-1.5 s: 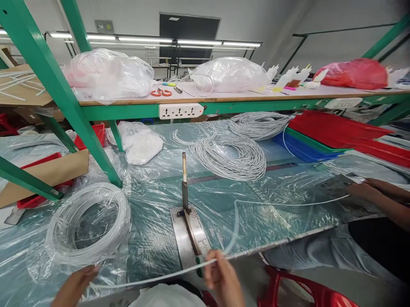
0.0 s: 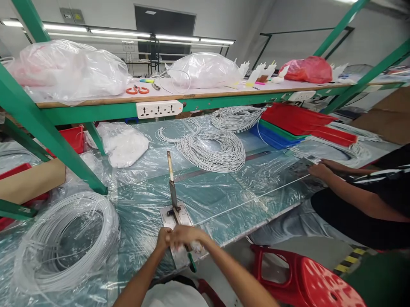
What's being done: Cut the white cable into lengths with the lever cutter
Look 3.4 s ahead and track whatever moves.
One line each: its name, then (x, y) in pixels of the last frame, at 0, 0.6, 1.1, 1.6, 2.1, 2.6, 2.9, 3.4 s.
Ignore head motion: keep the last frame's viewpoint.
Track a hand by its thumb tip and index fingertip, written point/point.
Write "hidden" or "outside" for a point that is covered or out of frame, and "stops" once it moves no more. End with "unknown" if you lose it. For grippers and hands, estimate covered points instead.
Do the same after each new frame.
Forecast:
cutter lever with wooden handle: (172, 180) (174, 178) (196, 231) (200, 242) (197, 224) (171, 179) stops
white cable: (183, 230) (180, 229) (180, 229) (181, 229) (165, 241) (158, 228) (156, 229) (218, 244)
left hand: (181, 229)/(175, 238) (180, 228)/(173, 236) (179, 227)/(173, 235) (179, 229)/(172, 236) (173, 226)/(173, 233) (158, 216)/(161, 221) (138, 203)/(141, 205) (185, 269)/(183, 279)
right hand: (163, 222)/(163, 226) (179, 156)/(170, 167) (208, 256)/(204, 242) (205, 268)/(201, 257) (215, 232)/(204, 237) (168, 160)/(168, 161) (164, 245)/(154, 224) (248, 200)/(252, 216)

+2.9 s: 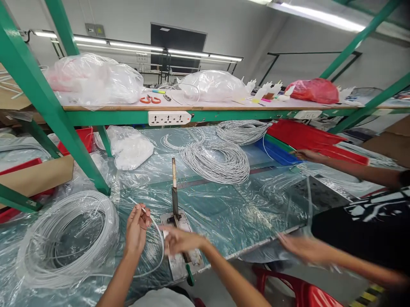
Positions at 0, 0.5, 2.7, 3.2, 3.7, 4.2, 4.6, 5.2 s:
white cable: (158, 232) (219, 255) (138, 268) (175, 249) (182, 239) stops
left hand: (143, 205)/(145, 207) (184, 277)/(181, 288) unknown
right hand: (165, 250)/(155, 228) (251, 213)/(254, 229) (135, 256)/(130, 274) unknown

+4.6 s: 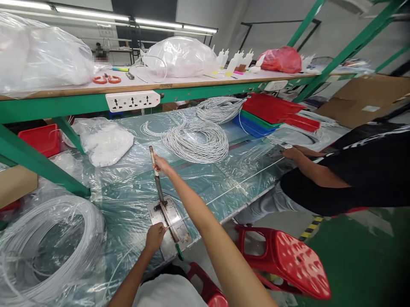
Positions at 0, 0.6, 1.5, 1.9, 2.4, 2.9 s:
cutter lever with wooden handle: (156, 174) (156, 174) (183, 230) (185, 234) (180, 214) (156, 176)
white cable: (168, 228) (167, 226) (167, 227) (165, 228) (158, 226) (142, 226)
left hand: (166, 227)/(164, 234) (167, 223)/(163, 232) (167, 224)/(164, 232) (166, 225)/(162, 233) (161, 221)/(161, 228) (141, 217)/(147, 223)
right hand: (154, 153)/(150, 160) (154, 153)/(150, 161) (189, 250)/(186, 248) (186, 254)/(186, 261) (192, 216)/(182, 220) (153, 160)/(152, 161)

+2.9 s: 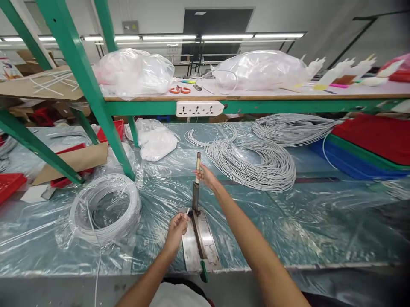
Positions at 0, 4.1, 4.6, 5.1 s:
white cable: (182, 219) (195, 238) (197, 231) (196, 230)
left hand: (184, 211)/(186, 219) (194, 237)/(195, 236) (197, 230)/(192, 238) (195, 229)/(194, 233)

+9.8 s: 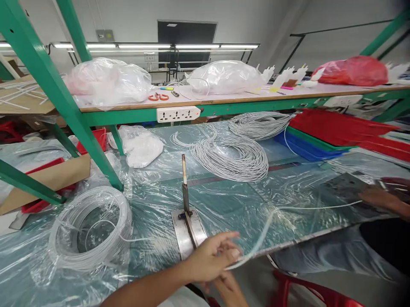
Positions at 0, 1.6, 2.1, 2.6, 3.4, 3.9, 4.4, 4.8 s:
cutter lever with wooden handle: (184, 182) (184, 182) (184, 182) (184, 182) (199, 207) (209, 249) (206, 257) (205, 216)
white cable: (237, 263) (126, 281) (195, 239) (192, 230) (192, 234) (191, 235) (184, 234) (178, 227)
left hand: (237, 247)/(237, 234) (122, 266)/(128, 268) (194, 240)/(195, 245) unknown
right hand: (208, 266)/(202, 278) (123, 275)/(129, 299) (129, 263)/(129, 283) (183, 219)/(185, 223) (210, 191)/(207, 203) (216, 270)/(213, 271) (213, 280)/(209, 280) (232, 213)/(214, 222)

